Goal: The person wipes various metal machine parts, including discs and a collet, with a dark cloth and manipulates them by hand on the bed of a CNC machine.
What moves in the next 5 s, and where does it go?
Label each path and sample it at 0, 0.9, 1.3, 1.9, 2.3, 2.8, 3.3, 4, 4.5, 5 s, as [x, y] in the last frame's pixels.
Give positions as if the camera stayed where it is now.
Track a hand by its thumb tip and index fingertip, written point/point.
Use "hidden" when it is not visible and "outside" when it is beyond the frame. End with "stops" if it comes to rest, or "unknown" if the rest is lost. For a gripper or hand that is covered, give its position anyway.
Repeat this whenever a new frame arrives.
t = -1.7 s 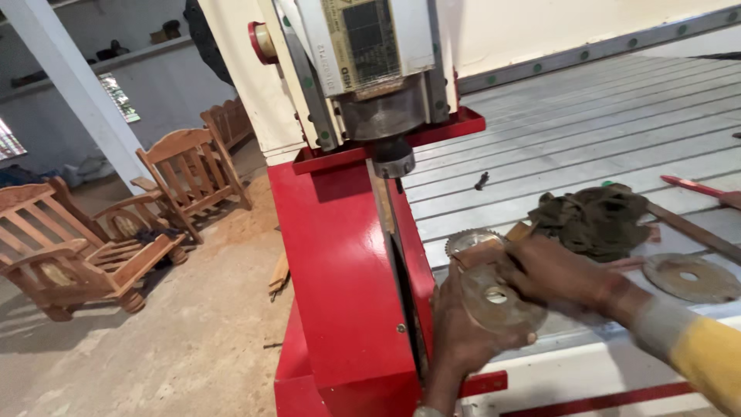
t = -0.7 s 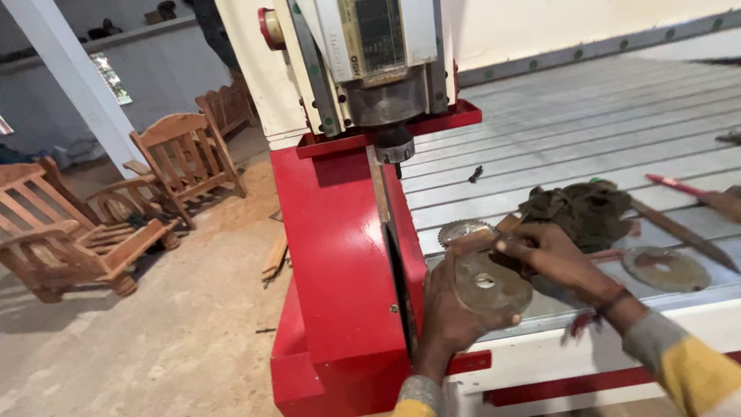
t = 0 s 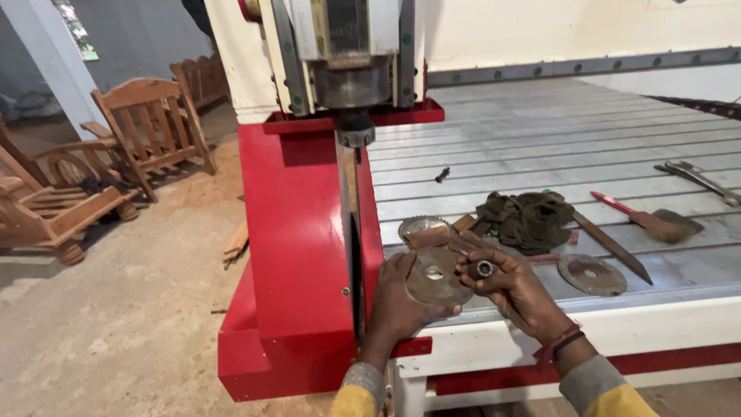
small metal collet: [483, 269] [478, 267] [479, 267] [479, 267] [480, 267] [479, 268] [479, 267] [479, 268] [478, 268] [481, 253]
right hand: [477, 283]/[469, 257] [475, 280]/[462, 256] [475, 283]/[465, 257] [475, 282]/[463, 257] [476, 281]/[465, 258] [474, 284]/[464, 258] [476, 282]/[464, 258] [473, 282]/[464, 256] [474, 282]/[463, 257] [488, 248]/[466, 244]

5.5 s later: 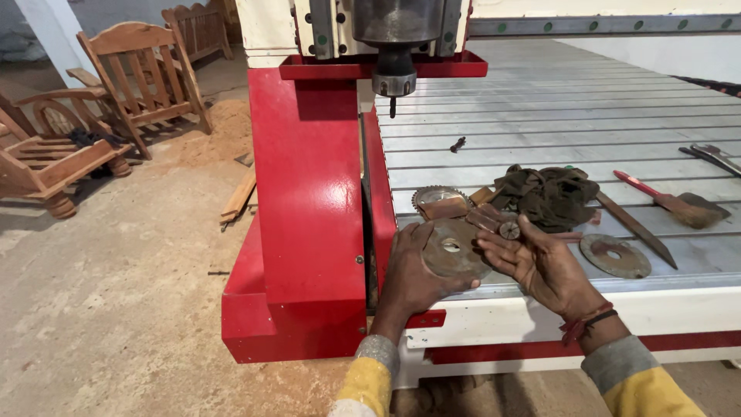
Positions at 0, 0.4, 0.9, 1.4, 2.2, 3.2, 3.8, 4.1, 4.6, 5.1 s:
small metal collet: [508, 232] [500, 245] [502, 250] [508, 255] [504, 238] [509, 242] [507, 237] [506, 236] [508, 249] [499, 233]
right hand: [522, 216]/[491, 219] [493, 258]/[493, 234] [493, 266]/[497, 245] [497, 257]/[494, 218] [497, 246]/[501, 220] [501, 251]/[511, 235] [502, 248]/[511, 234] [499, 246]/[503, 231] [497, 247]/[503, 227] [492, 242]/[497, 215]

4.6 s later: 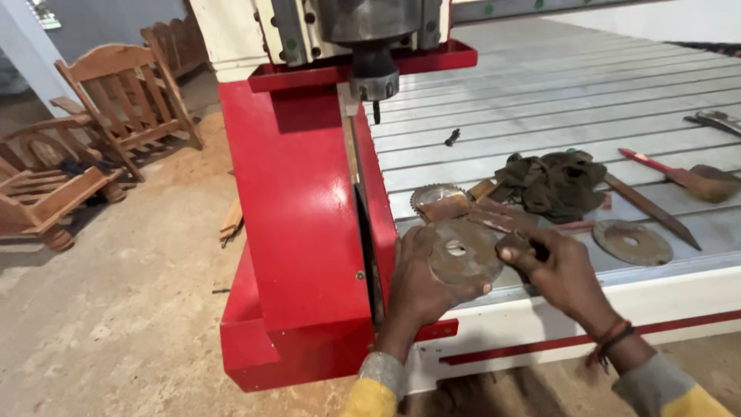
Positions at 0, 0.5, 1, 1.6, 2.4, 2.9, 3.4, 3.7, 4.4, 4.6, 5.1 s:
small metal collet: [513, 246] [502, 231] [504, 235] [504, 232] [510, 232] [516, 234] [517, 242] [515, 242] [509, 241] [501, 234] [500, 229]
right hand: [501, 246]/[505, 223] [496, 240]/[498, 211] [491, 237]/[492, 207] [493, 235]/[491, 202] [503, 242]/[508, 215] [505, 243]/[511, 220] [506, 245]/[501, 210] [506, 246]/[509, 222] [492, 241]/[491, 205] stops

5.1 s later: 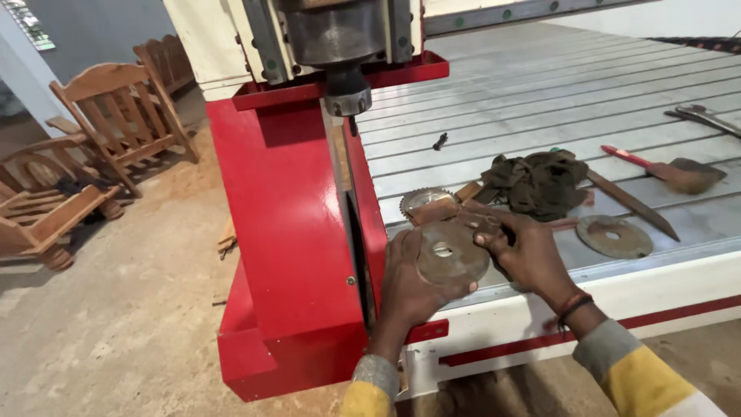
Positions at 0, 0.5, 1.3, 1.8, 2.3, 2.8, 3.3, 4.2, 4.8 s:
small metal collet: [487, 233] [504, 244] [499, 247] [488, 234] [482, 230] [507, 217] [506, 218] [492, 229] [498, 225]
right hand: [480, 241]/[478, 212] [490, 242]/[490, 212] [489, 249]/[494, 222] [484, 240]/[484, 212] [474, 240]/[470, 212] [525, 202]/[500, 211] [522, 203]/[496, 210] [493, 233]/[484, 218] [504, 218]/[492, 207]

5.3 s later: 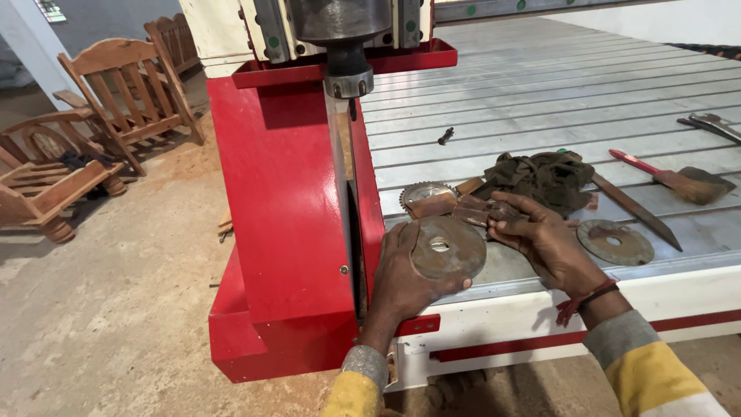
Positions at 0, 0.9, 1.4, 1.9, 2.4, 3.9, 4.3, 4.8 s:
small metal collet: [502, 213] [496, 216] [494, 216] [497, 214] [485, 225] [415, 235] [412, 214] [413, 226]
left hand: [468, 288]/[421, 221] [469, 289]/[422, 221] [468, 287]/[423, 221] [468, 287]/[423, 221] [467, 286]/[422, 220] [461, 286]/[388, 206] stops
right hand: [502, 218]/[492, 198] [503, 211]/[488, 207] [499, 214]/[486, 209] [516, 204]/[498, 213] [486, 226]/[479, 205] [420, 237]/[406, 216] [418, 226]/[410, 212] [414, 238]/[411, 222]

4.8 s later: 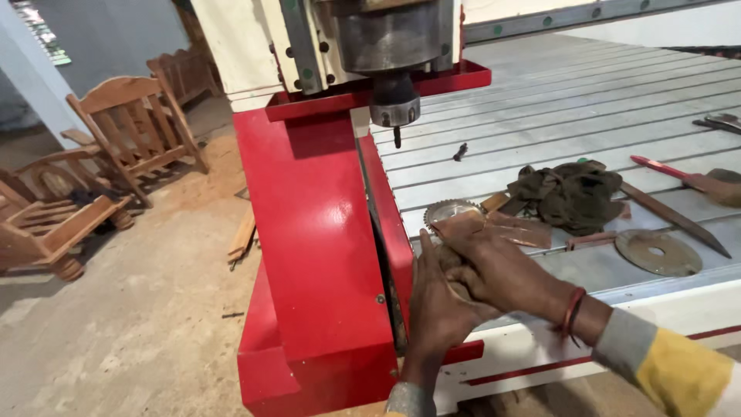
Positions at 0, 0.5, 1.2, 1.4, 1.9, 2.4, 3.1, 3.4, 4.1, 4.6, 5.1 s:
small metal collet: [449, 247] [453, 261] [446, 263] [440, 261] [475, 300] [563, 397] [516, 404] [502, 406] outside outside outside
dark olive cloth: [565, 196] [565, 196] [604, 109] [618, 121] [518, 285] [627, 342] [583, 302] outside outside outside outside
left hand: [510, 310]/[417, 231] [468, 266]/[450, 242] [462, 263]/[437, 243] [457, 265]/[432, 248] [550, 334]/[534, 284] outside/[544, 348] outside [454, 407]/[494, 403] outside/[520, 410] outside outside
right hand: [453, 260]/[448, 243] [466, 256]/[453, 235] [616, 108]/[604, 106] [668, 94]/[630, 80] [522, 309]/[513, 290] [658, 282]/[590, 276] [559, 299]/[552, 292] [679, 265]/[659, 251] [725, 351]/[696, 298] outside outside

